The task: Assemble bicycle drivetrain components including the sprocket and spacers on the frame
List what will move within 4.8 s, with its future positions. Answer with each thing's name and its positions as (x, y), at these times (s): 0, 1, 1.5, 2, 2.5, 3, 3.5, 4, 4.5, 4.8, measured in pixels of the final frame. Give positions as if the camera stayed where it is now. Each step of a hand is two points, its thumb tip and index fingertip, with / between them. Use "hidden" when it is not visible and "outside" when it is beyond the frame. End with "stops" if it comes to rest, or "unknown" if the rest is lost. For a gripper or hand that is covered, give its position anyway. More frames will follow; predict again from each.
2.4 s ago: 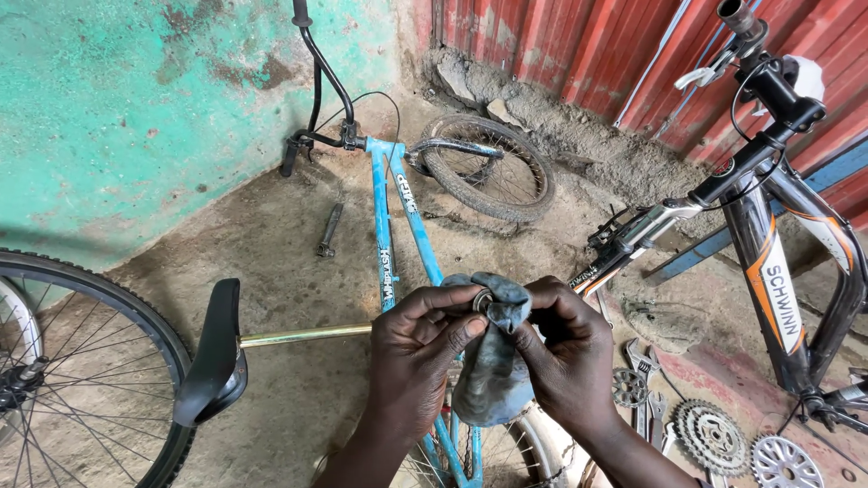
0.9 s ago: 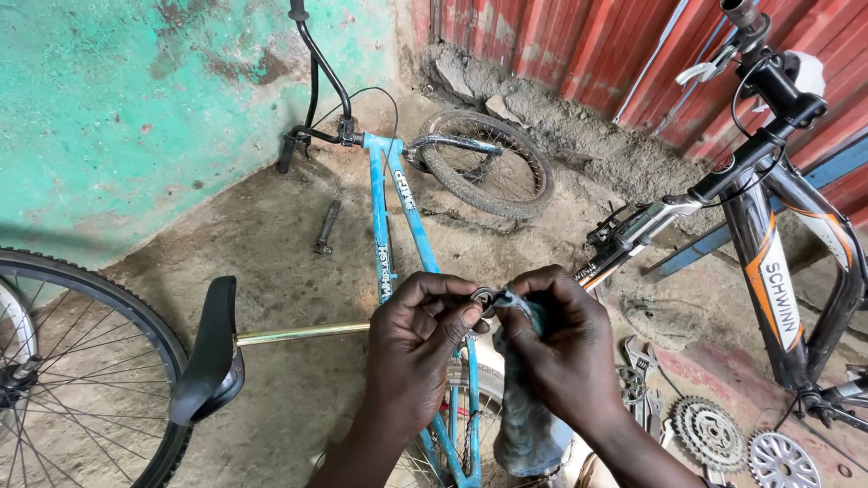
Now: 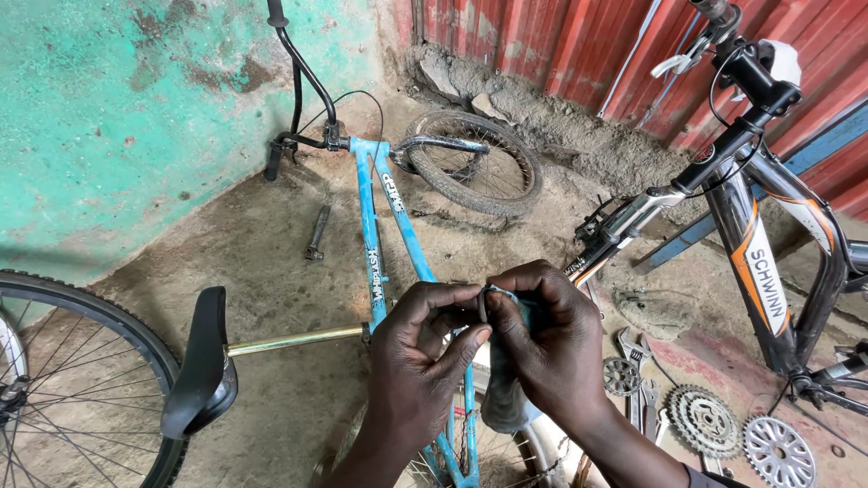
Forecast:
blue-grey cleaning rag: (507, 373) (513, 368) (492, 389) (498, 375) (501, 349) (492, 356) (500, 352) (488, 390) (499, 378) (518, 364)
left hand: (487, 342)/(477, 295) (489, 325)/(490, 290) (486, 321)/(494, 273) (483, 318)/(488, 289) (487, 322)/(487, 287) (480, 322)/(478, 277) (478, 319)/(488, 289) (489, 332)/(485, 283) (480, 319)/(492, 301) (476, 321)/(496, 301)
right hand: (491, 302)/(492, 300) (495, 310)/(496, 296) (492, 306)/(505, 282) (493, 313)/(494, 310) (490, 316)/(494, 300) (485, 304)/(483, 289) (488, 307)/(483, 292) (493, 307)/(494, 302) (492, 322)/(483, 301) (510, 309)/(510, 296)

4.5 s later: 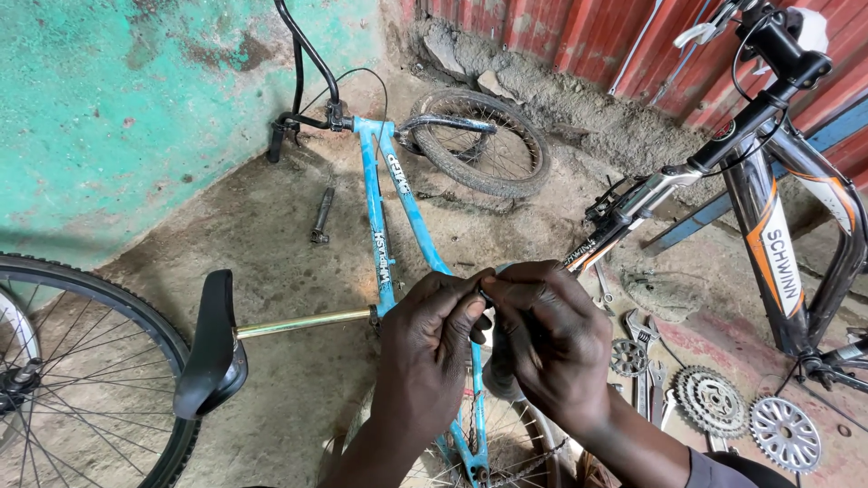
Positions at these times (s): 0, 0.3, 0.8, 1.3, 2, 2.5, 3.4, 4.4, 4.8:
small metal bearing cone ring: (484, 293) (485, 298) (476, 294) (475, 296) (353, 314) (371, 317) (401, 322) (401, 304) (404, 301)
blue-grey cleaning rag: (502, 363) (522, 350) (498, 320) (518, 385) (566, 358) hidden hidden hidden hidden
thin metal pin: hidden hidden hidden hidden hidden (513, 266) (500, 334) (430, 319) (433, 316)
left hand: (483, 304)/(496, 285) (478, 306)/(500, 285) (471, 310)/(473, 297) (476, 321)/(469, 320) (342, 316)/(359, 292) (297, 446)/(316, 418) (387, 324)/(396, 323) (392, 308)/(392, 316) (398, 308)/(399, 310)
right hand: (495, 306)/(486, 285) (514, 293)/(514, 280) (507, 292)/(504, 274) (488, 308)/(496, 317) (583, 334)/(581, 338) (522, 282)/(525, 265) (529, 355)/(518, 344) (474, 365)/(453, 339) (474, 359)/(455, 334)

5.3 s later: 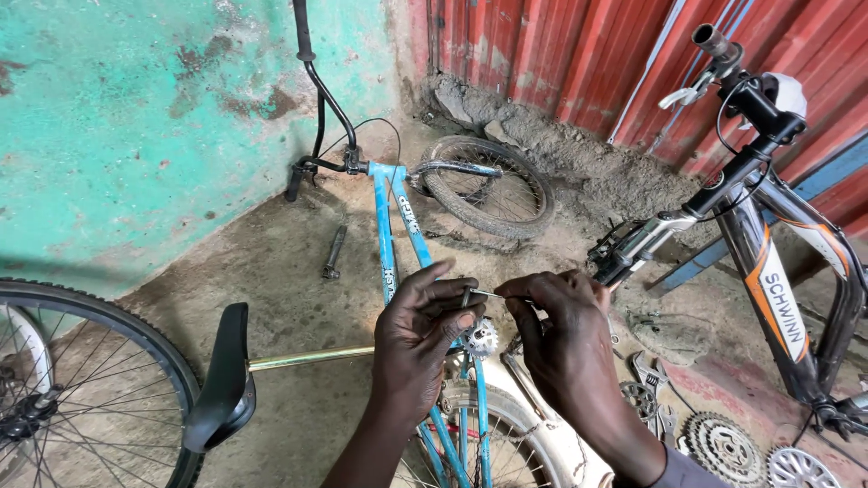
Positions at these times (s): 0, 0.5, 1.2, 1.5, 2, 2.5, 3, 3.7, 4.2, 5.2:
left hand: (474, 321)/(451, 262) (476, 324)/(473, 282) (479, 322)/(479, 285) stops
right hand: (507, 308)/(504, 300) (495, 302)/(507, 303) (500, 302)/(511, 298) (501, 301)/(512, 298) (500, 299)/(519, 300) (500, 300)/(511, 297) (502, 293)/(518, 296) (499, 293)/(512, 293) (492, 293)/(511, 293) (500, 294)/(510, 290)

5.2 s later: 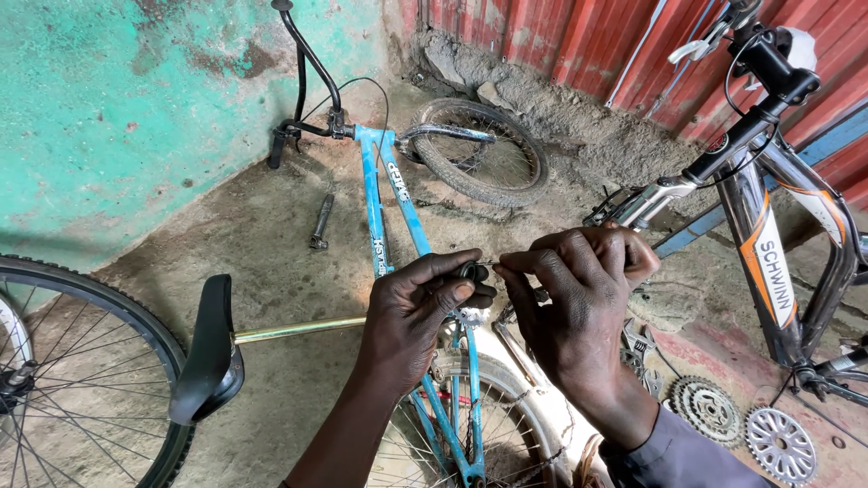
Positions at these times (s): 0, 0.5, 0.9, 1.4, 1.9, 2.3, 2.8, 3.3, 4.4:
left hand: (471, 292)/(476, 255) (472, 294)/(473, 255) (474, 293)/(477, 255) (473, 292)/(476, 253) (466, 288)/(470, 252) (458, 281)/(463, 254) (459, 278)/(466, 236) (455, 283)/(465, 245) (463, 296)/(463, 254)

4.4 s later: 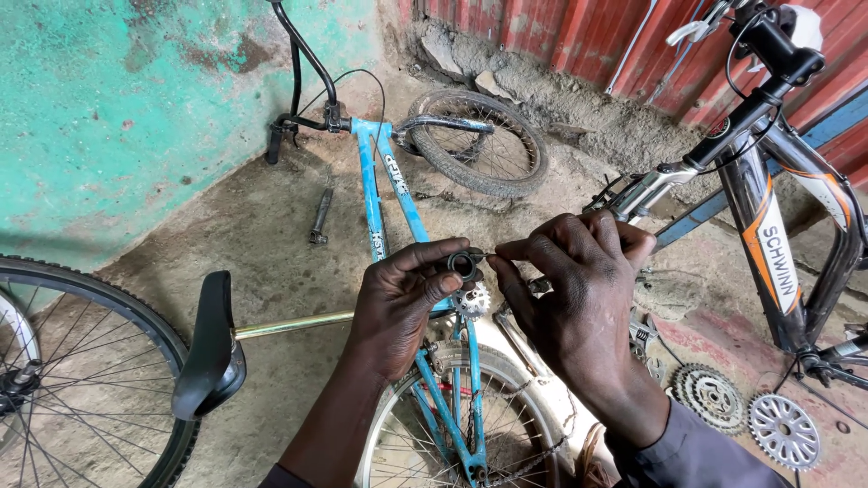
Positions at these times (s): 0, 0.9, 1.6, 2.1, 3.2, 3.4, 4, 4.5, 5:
left hand: (460, 286)/(459, 245) (455, 280)/(448, 238) (466, 285)/(447, 245) (468, 281)/(445, 245) (467, 271)/(475, 231) (456, 266)/(468, 232) (467, 280)/(467, 231) (468, 289)/(470, 240) (467, 287)/(466, 240)

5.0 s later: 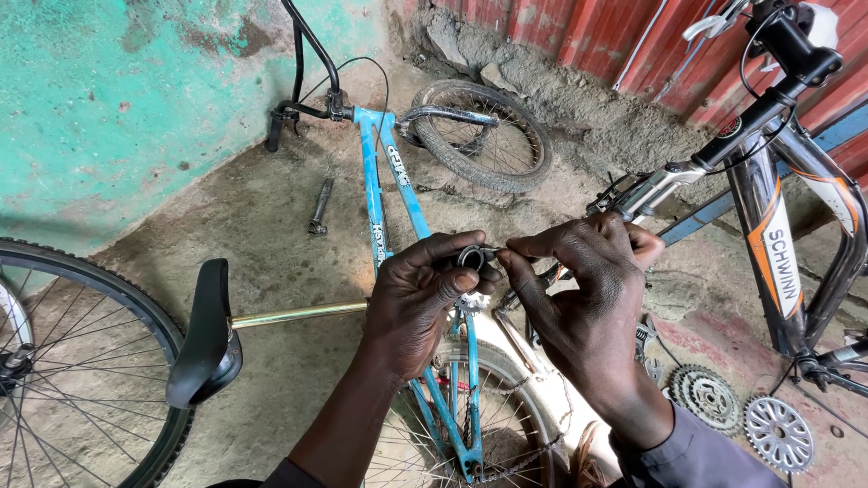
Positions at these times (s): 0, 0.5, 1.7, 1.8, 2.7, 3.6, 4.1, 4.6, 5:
left hand: (473, 284)/(474, 236) (474, 279)/(484, 240) (479, 281)/(485, 236) (479, 283)/(488, 239) (488, 291)/(484, 243) (489, 293)/(484, 249) (480, 284)/(477, 243) stops

